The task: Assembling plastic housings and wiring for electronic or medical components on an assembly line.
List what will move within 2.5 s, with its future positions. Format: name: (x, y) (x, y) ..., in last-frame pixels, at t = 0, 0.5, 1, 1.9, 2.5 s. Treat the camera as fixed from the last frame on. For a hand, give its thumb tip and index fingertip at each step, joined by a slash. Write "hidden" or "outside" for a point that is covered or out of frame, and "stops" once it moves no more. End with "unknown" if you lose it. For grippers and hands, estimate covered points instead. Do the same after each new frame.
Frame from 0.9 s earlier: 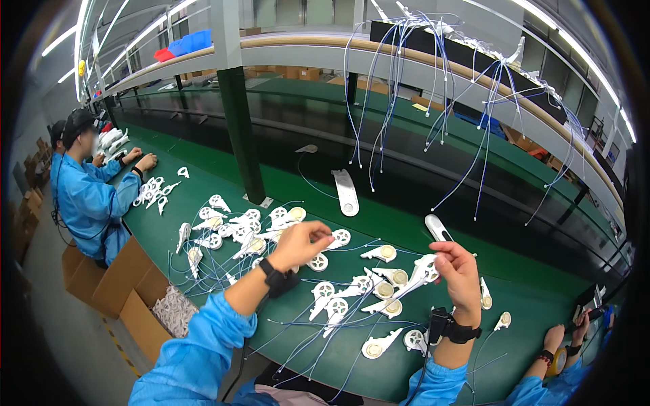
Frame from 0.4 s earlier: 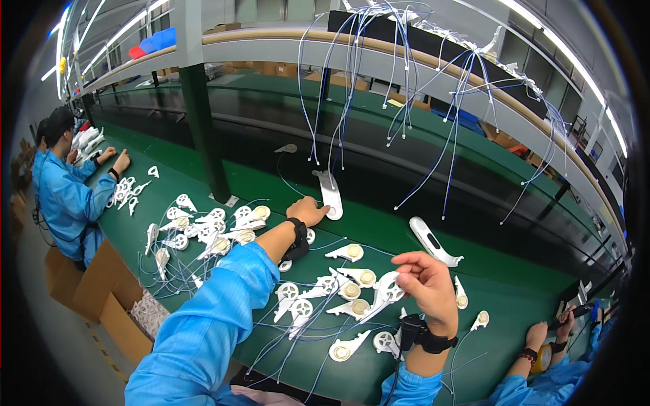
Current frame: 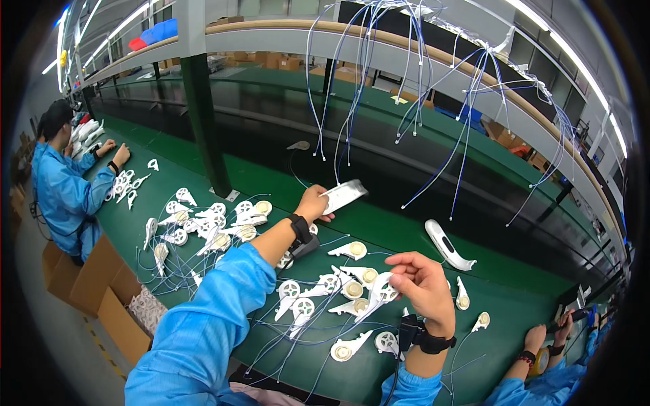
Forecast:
long curved white plastic housing: (343, 195) (274, 235) (273, 251) (198, 234) (190, 230)
small white spoked plastic part with wire: (380, 292) (368, 267) (373, 260) (321, 289) (340, 280)
left hand: (328, 199)/(328, 196) (301, 255)/(317, 234) (316, 263)/(313, 257) (289, 235)/(292, 227) (304, 249)/(305, 219)
right hand: (388, 280)/(387, 262) (383, 263)/(381, 250) (389, 253)/(386, 243) (330, 291)/(330, 263) (352, 266)/(340, 257)

